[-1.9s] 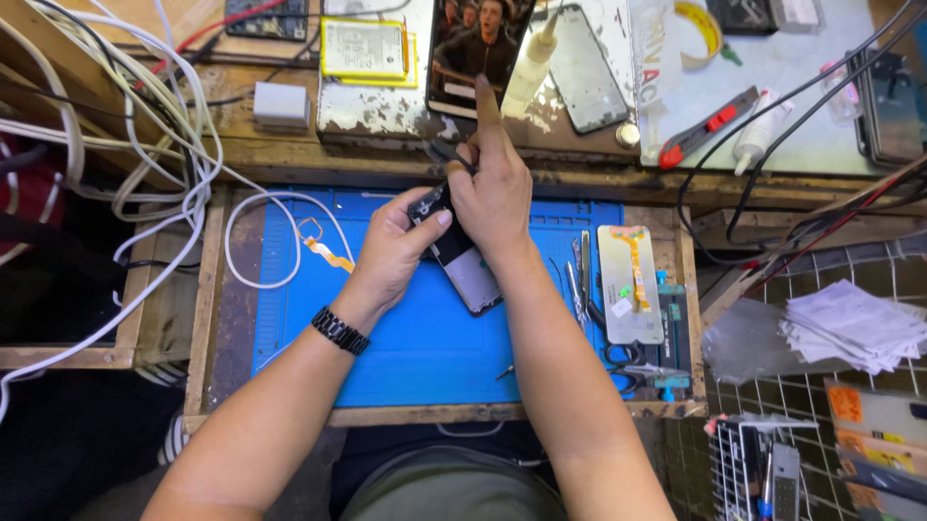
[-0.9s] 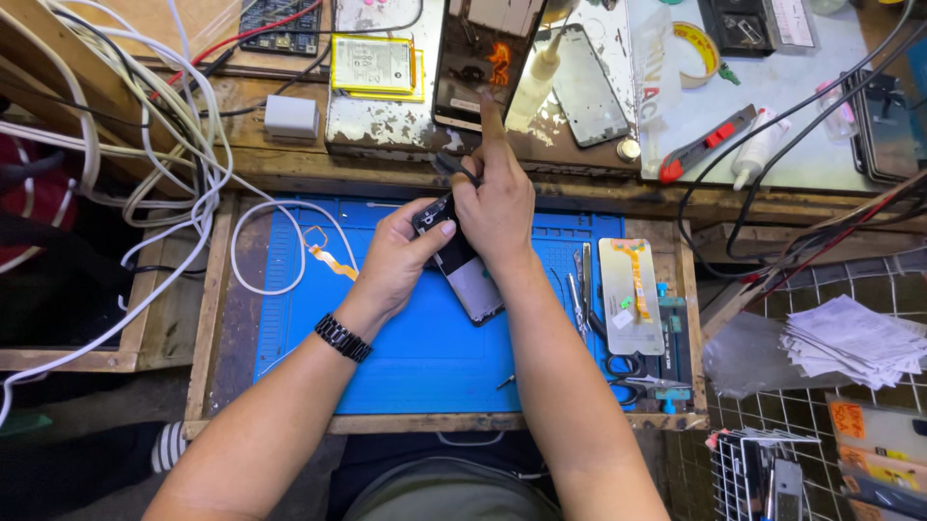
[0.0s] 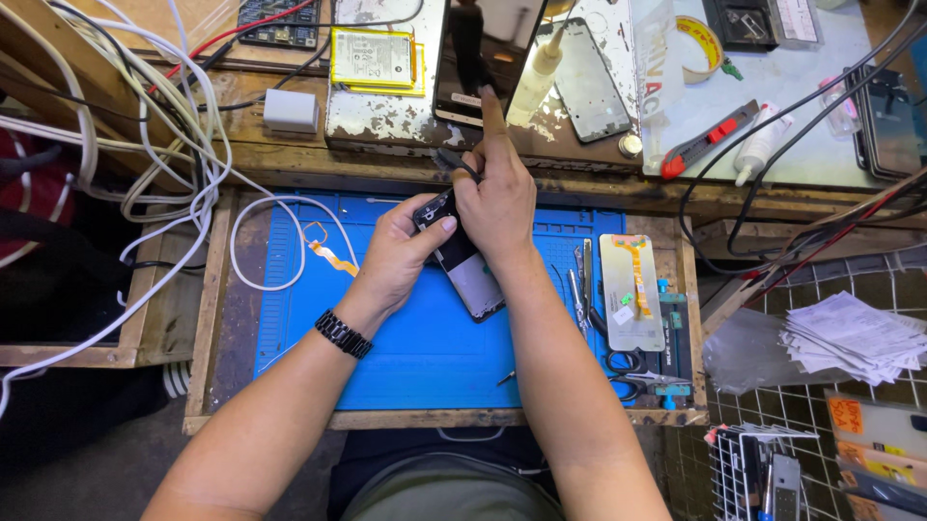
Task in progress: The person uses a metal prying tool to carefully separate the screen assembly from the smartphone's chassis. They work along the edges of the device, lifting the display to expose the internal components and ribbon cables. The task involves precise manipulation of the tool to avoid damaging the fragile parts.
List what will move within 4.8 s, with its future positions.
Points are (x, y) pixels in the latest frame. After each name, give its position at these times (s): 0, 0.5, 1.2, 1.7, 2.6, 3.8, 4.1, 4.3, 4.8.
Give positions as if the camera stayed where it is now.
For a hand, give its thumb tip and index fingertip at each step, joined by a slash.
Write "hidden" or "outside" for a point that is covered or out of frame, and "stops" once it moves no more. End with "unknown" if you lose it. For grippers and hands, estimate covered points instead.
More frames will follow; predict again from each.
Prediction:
left hand: (453, 220)/(457, 202) (452, 220)/(457, 202) (452, 220)/(457, 202) (453, 221)/(457, 201) (452, 222)/(457, 202) (448, 221)/(454, 200) (446, 219)/(451, 198) (445, 218)/(450, 197) (439, 212)/(442, 190)

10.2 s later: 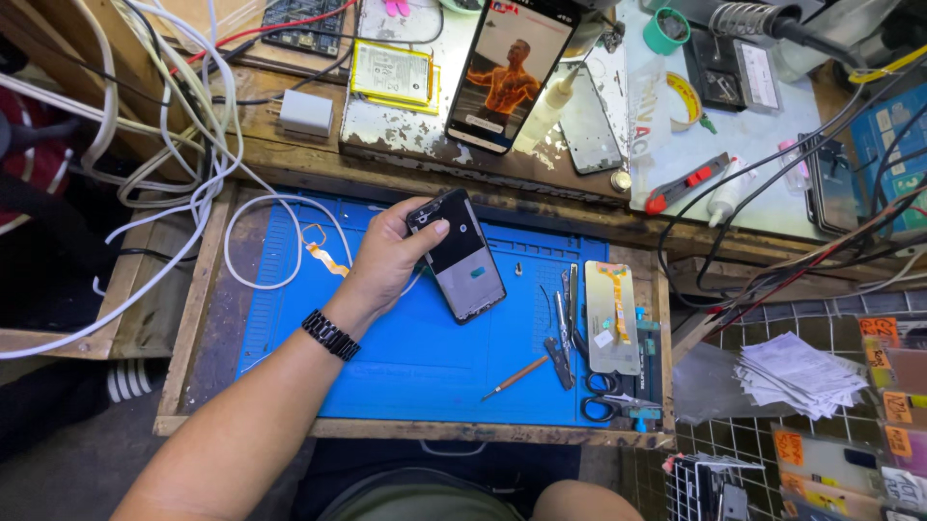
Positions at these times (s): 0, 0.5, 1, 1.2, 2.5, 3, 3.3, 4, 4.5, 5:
black and silver smartphone chassis: (456, 256) (461, 258) (474, 278) (466, 296) (451, 316) (445, 316) (444, 319) (455, 289) (451, 334) (446, 317)
black brush with orange handle: hidden (591, 251) (532, 270) (522, 282) (550, 253) (516, 291) (513, 285) (532, 270) (506, 288) (533, 285)
left hand: (446, 226)/(453, 209) (447, 226)/(452, 208) (450, 249)/(457, 237) (450, 274)/(456, 267) (421, 291)/(415, 276) (416, 281)/(408, 278) (419, 283)/(409, 287) (403, 260)/(406, 270) (459, 316)/(457, 293) (453, 302)/(449, 281)

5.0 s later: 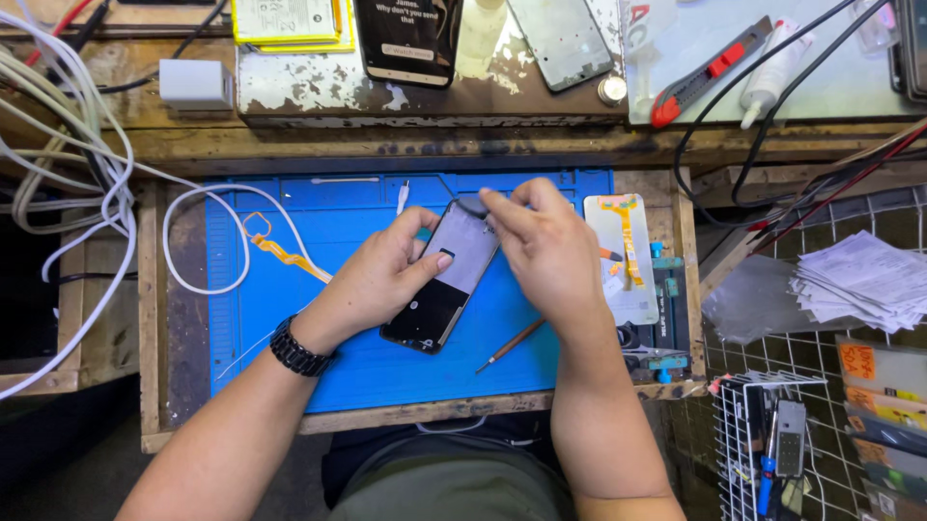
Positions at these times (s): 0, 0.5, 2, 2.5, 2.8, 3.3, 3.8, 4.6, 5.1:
black and silver smartphone chassis: (442, 276) (440, 282) (441, 269) (441, 268) (441, 268) (446, 268) (444, 275) (441, 263) (451, 257)
black brush with orange handle: (529, 230) (529, 228) (531, 262) (542, 238) (531, 257) (575, 209) (530, 214) (547, 229) (503, 214)
right hand: (485, 227)/(476, 203) (486, 227)/(477, 203) (507, 273)/(485, 256) (520, 255)/(502, 243) (507, 275)/(487, 264) (532, 218)/(524, 205) (505, 216)/(495, 197) (531, 236)/(516, 217) (508, 222)/(495, 198)

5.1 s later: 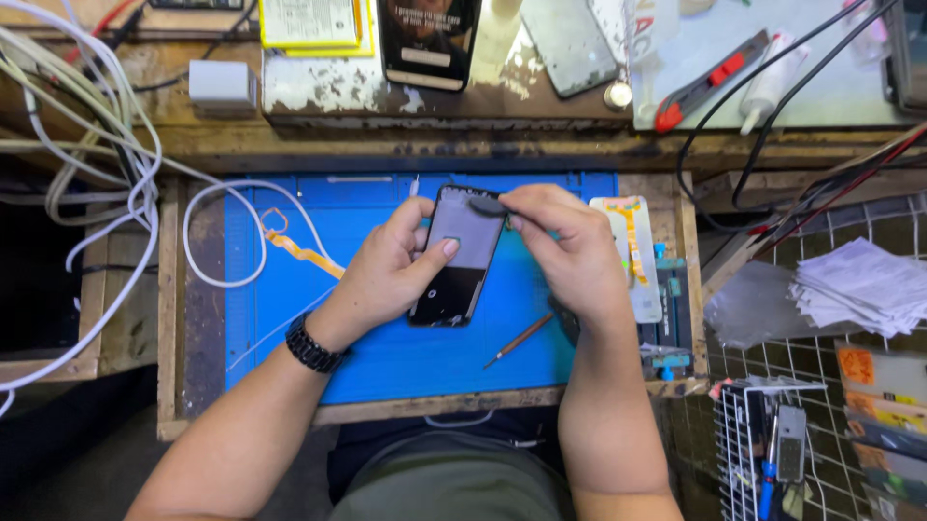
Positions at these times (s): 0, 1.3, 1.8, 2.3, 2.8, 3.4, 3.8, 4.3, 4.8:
black and silver smartphone chassis: (458, 258) (448, 255) (443, 251) (439, 246) (422, 223) (418, 219) (419, 218) (420, 219) (422, 226)
black brush with orange handle: (510, 216) (496, 207) (524, 219) (525, 228) (534, 245) (508, 260) (531, 251) (535, 241) (533, 231)
left hand: (453, 244)/(447, 225) (448, 242)/(444, 202) (440, 234)/(438, 194) (439, 226)/(436, 188) (409, 201)/(401, 168) (407, 196)/(397, 167) (407, 195)/(397, 164) (408, 194)/(400, 164) (413, 200)/(407, 169)
right hand: (514, 224)/(503, 201) (494, 215)/(488, 189) (496, 219)/(484, 191) (497, 232)/(483, 209) (502, 264)/(480, 249) (476, 287)/(457, 278) (503, 270)/(486, 263) (505, 258)/(488, 249) (498, 245)/(480, 230)

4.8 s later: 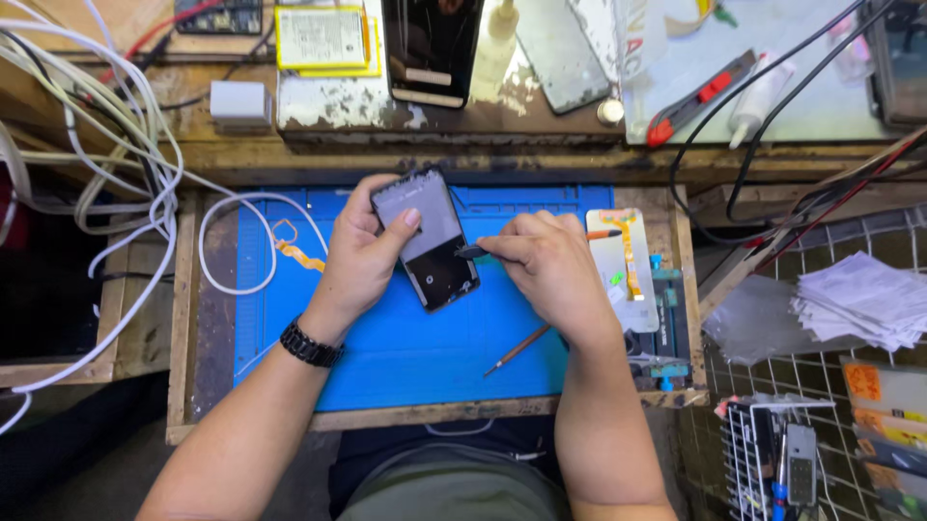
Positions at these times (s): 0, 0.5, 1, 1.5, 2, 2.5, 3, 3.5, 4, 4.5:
black and silver smartphone chassis: (426, 239) (450, 271) (431, 249) (442, 256) (445, 263) (444, 271) (421, 285) (422, 268) (428, 273) (417, 257)
black brush with orange handle: (533, 243) (539, 221) (510, 215) (533, 213) (538, 217) (513, 214) (455, 246) (485, 227) (493, 223) (528, 219)
left hand: (416, 213)/(411, 183) (444, 242)/(443, 212) (418, 220)/(412, 188) (437, 232)/(434, 202) (439, 236)/(438, 207) (429, 232)/(433, 203) (415, 220)/(461, 225) (401, 204)/(460, 223) (406, 207)/(471, 226) (385, 195)/(461, 211)
right hand: (499, 257)/(482, 243) (503, 227)/(490, 204) (512, 227)/(500, 199) (512, 214)/(502, 182) (513, 217)/(505, 189) (510, 224)/(502, 192) (462, 252)/(443, 221) (482, 239)/(456, 201) (494, 230)/(471, 192) (497, 223)/(474, 189)

